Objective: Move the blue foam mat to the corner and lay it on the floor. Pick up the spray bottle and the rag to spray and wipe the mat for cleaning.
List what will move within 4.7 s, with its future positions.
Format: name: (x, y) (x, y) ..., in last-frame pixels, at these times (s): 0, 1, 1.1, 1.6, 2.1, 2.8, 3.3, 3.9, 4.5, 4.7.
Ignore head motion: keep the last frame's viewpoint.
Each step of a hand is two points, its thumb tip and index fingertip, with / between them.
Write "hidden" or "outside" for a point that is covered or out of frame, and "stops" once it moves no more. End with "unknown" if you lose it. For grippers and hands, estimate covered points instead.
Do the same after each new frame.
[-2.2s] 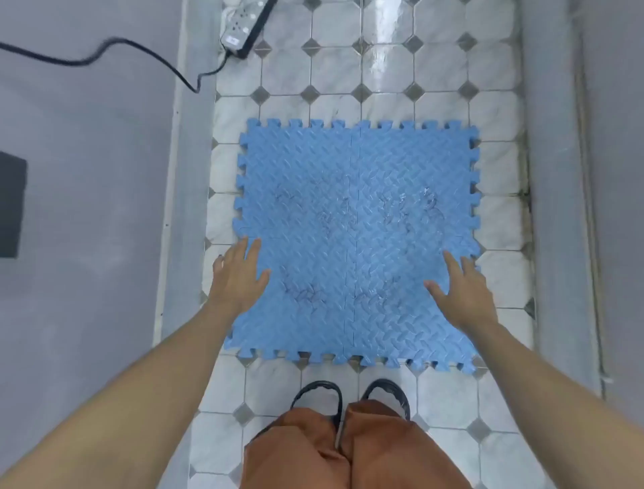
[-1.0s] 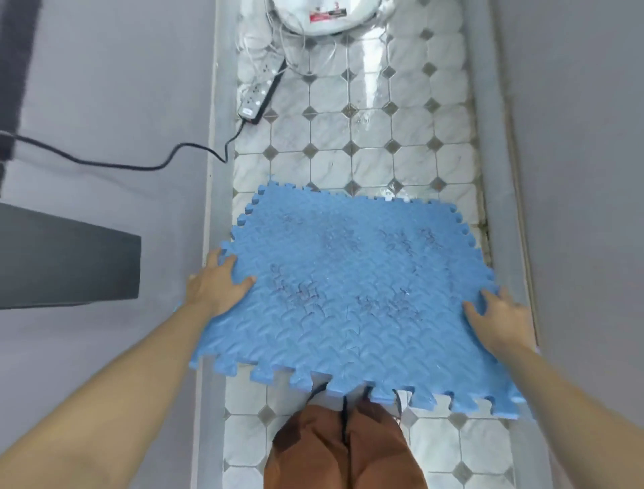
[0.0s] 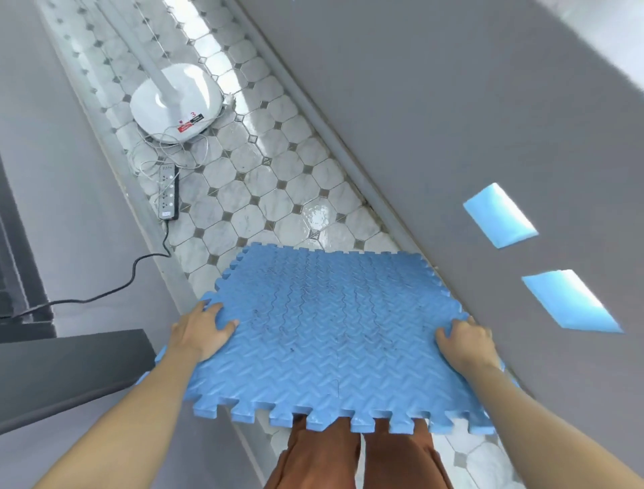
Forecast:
blue foam puzzle mat: (336, 318) outside outside outside outside outside outside outside stops
left hand: (236, 318)/(220, 302) outside/(519, 460) outside outside outside outside outside outside outside unknown
right hand: (445, 330)/(456, 338) outside outside outside outside outside outside outside outside unknown

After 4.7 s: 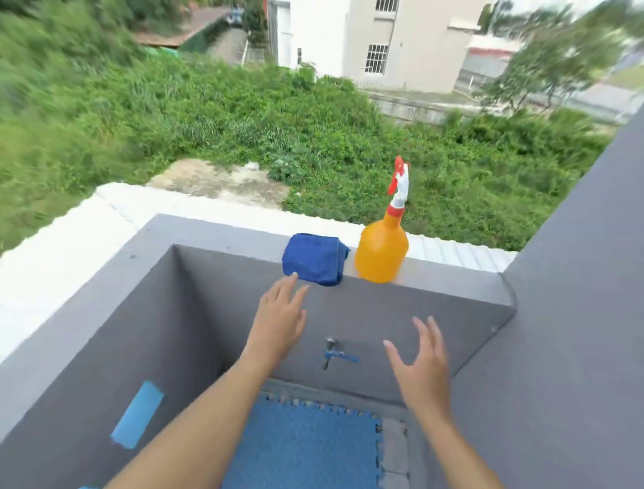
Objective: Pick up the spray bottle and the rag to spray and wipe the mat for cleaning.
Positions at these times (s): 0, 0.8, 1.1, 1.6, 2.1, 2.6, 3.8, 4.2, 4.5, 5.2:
dark blue rag: (315, 258) (322, 257) (318, 267) (245, 407) outside (225, 484) (234, 487) (235, 480) (239, 477) (204, 481)
orange spray bottle: (383, 240) (389, 237) (389, 238) (369, 452) outside outside outside outside outside outside
left hand: (299, 321)/(300, 292) (304, 250)/(288, 237) (309, 271)/(306, 266) (250, 404)/(248, 410) outside (228, 481)/(234, 487) outside (237, 487)/(236, 481) (243, 484)/(240, 475) outside/(206, 484)
right hand: (387, 343)/(415, 318) (384, 206)/(397, 207) (383, 214)/(394, 214) (337, 387)/(349, 361) outside outside outside outside outside outside

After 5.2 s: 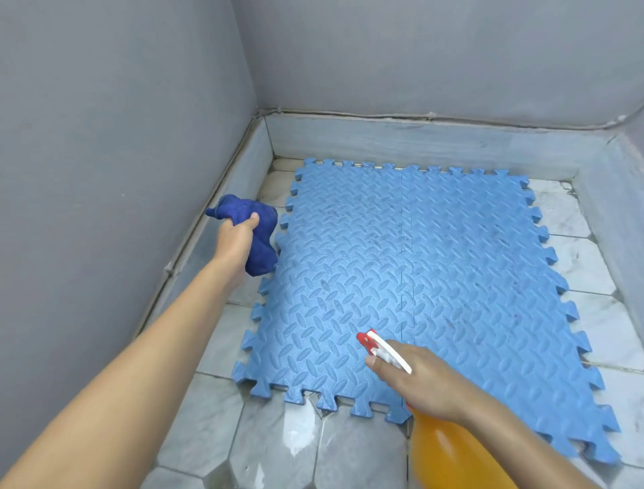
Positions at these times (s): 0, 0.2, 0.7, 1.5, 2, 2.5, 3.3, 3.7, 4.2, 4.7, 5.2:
dark blue rag: (252, 230) (253, 234) (328, 218) (392, 306) (379, 307) (342, 297) (340, 297) (338, 294) (342, 297) (345, 299) (307, 220)
orange spray bottle: (448, 449) (444, 474) outside outside (526, 443) (505, 432) outside outside outside outside hidden
left hand: (258, 214)/(254, 215) (261, 222)/(257, 224) (331, 236)/(333, 247) (401, 343)/(403, 316) (376, 342)/(375, 322) (346, 332)/(347, 299) (343, 332)/(345, 298) (338, 334)/(343, 301) (351, 336)/(352, 299) (378, 345)/(370, 294) (340, 216)/(329, 201)
right hand: (365, 353)/(392, 373) (350, 384)/(379, 403) (508, 371)/(513, 402) (548, 392)/(541, 410) (489, 316)/(496, 327) (478, 301)/(478, 317) outside outside outside (445, 298)/(458, 271) (456, 295)/(471, 267)

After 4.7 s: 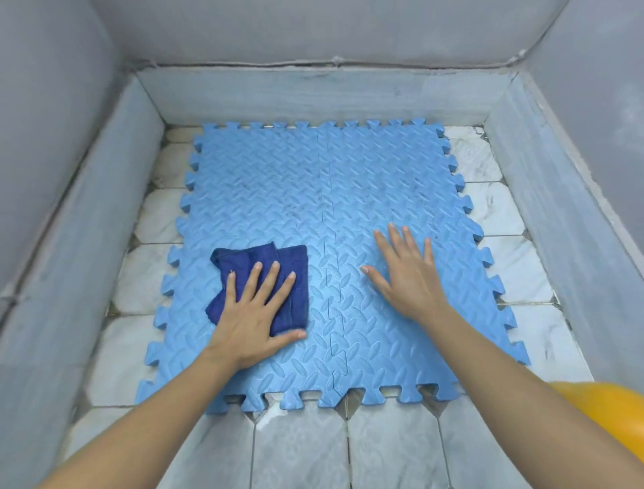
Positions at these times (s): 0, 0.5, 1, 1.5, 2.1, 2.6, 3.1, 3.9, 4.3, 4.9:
dark blue rag: (262, 285) (211, 199) (179, 228) (216, 321) (263, 321) (275, 266) (208, 182) (219, 149) (325, 139) (317, 169)
left hand: (303, 329)/(290, 274) (250, 189)/(235, 173) (209, 234)/(198, 212) (239, 351)/(238, 314) (287, 350)/(291, 312) (307, 294)/(308, 265) (233, 175)/(221, 158) (249, 137)/(231, 129) (343, 146)/(346, 131) (346, 178)/(347, 160)
right hand: (367, 265)/(380, 234) (380, 259)/(392, 227) (384, 258)/(393, 232) (385, 258)/(394, 233) (378, 262)/(385, 236) (376, 266)/(381, 246) (361, 221)/(368, 204) (363, 225)/(368, 205) (364, 225)/(368, 205) (406, 231)/(402, 209)

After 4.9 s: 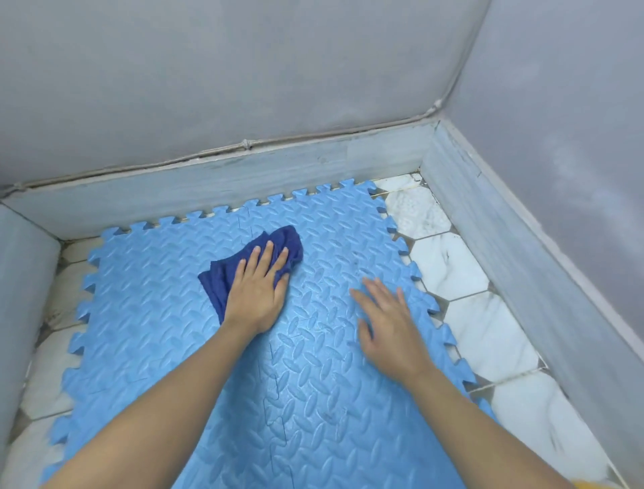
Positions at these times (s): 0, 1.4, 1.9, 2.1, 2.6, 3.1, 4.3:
dark blue rag: (250, 270) (373, 227) (337, 372) (351, 339) (306, 383) (221, 396) hidden
left hand: (284, 275)/(283, 249) (388, 234)/(386, 212) (344, 402)/(366, 362) (376, 338)/(374, 301) (325, 404)/(333, 357) (247, 422)/(255, 370) (23, 8)/outside
right hand: (366, 323)/(356, 295) (451, 356)/(453, 330) (450, 357)/(449, 326) (452, 354)/(451, 325) (455, 361)/(455, 326) (390, 373)/(391, 336) outside

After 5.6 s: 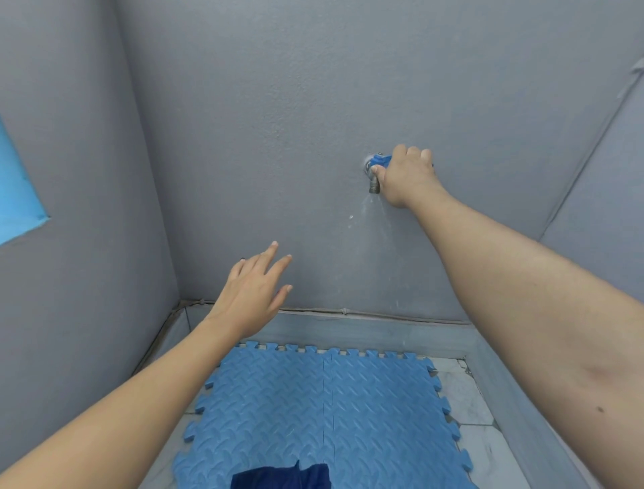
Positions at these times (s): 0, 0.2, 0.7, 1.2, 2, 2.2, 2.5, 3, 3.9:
dark blue rag: (283, 479) (283, 479) (283, 479) (283, 479) (257, 409) (323, 382) (366, 374) (320, 383) (319, 411)
left hand: (287, 285)/(286, 256) (287, 287)/(286, 259) (278, 290)/(277, 261) (286, 328)/(286, 296) (251, 414)/(234, 394) (326, 383)/(317, 364) (385, 406)/(388, 384) (300, 386)/(298, 366) (295, 436)/(294, 407)
right hand: (375, 164)/(400, 158) (374, 164)/(399, 158) (372, 163)/(395, 162) (387, 180)/(410, 142) (404, 488)/(411, 455) (404, 488)/(411, 457) (407, 482)/(411, 458) outside/(413, 455) outside/(414, 460)

